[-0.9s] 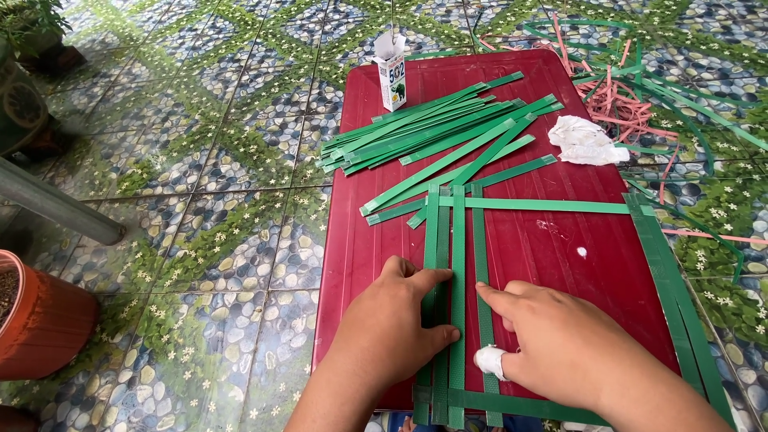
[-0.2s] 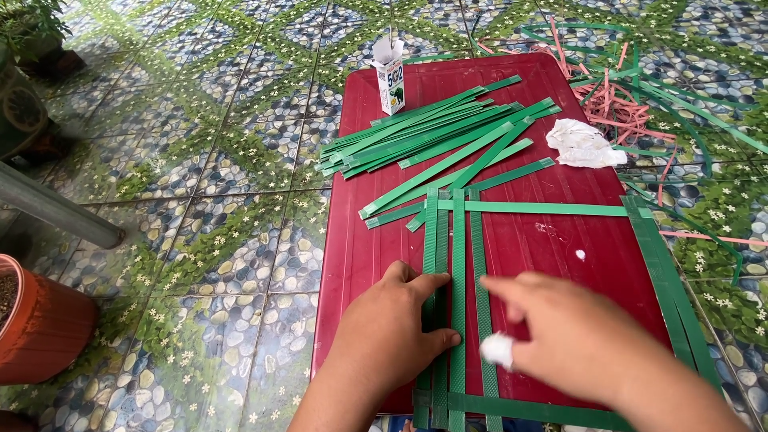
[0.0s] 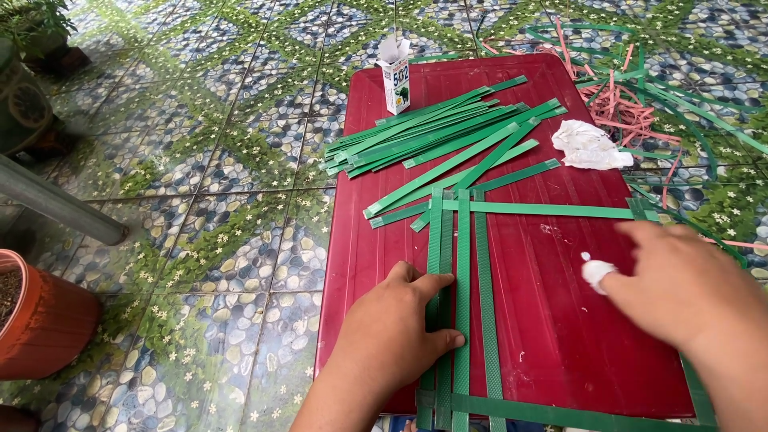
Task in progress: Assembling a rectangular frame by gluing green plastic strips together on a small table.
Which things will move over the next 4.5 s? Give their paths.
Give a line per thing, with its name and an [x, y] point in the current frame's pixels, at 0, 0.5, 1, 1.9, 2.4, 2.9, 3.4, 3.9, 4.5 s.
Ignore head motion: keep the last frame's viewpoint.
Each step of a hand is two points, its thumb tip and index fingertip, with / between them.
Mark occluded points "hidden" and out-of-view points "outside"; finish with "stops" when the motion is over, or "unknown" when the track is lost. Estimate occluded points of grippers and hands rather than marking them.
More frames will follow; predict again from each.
green plastic strip frame: [554, 311] [550, 303] [548, 299] stops
left hand: [461, 340]/[449, 279] [455, 337]/[433, 267] [454, 335]/[430, 261] [455, 333]/[439, 266] [459, 344]/[454, 268] [460, 341]/[448, 276] stops
right hand: [591, 266]/[626, 224] [645, 253]/[668, 222] [528, 281]/[522, 239] [486, 344]/[483, 265] [485, 345]/[477, 264] stops

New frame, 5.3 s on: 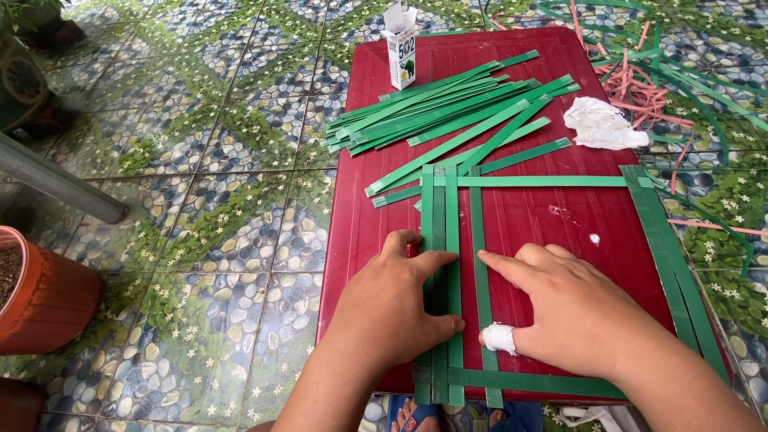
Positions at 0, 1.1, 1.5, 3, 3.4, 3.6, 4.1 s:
green plastic strip frame: [552, 281] [553, 280] [554, 280] [546, 278] [553, 279] [541, 280] [532, 270]
left hand: [462, 326]/[452, 253] [463, 326]/[453, 253] [463, 327]/[453, 254] [432, 291]/[410, 238] [450, 285]/[414, 266] [409, 283]/[409, 264] [428, 242]/[421, 226]
right hand: [492, 333]/[481, 250] [492, 333]/[481, 250] [493, 331]/[482, 250] [497, 328]/[483, 250] [490, 326]/[479, 251] [491, 326]/[478, 253] [470, 315]/[446, 276]

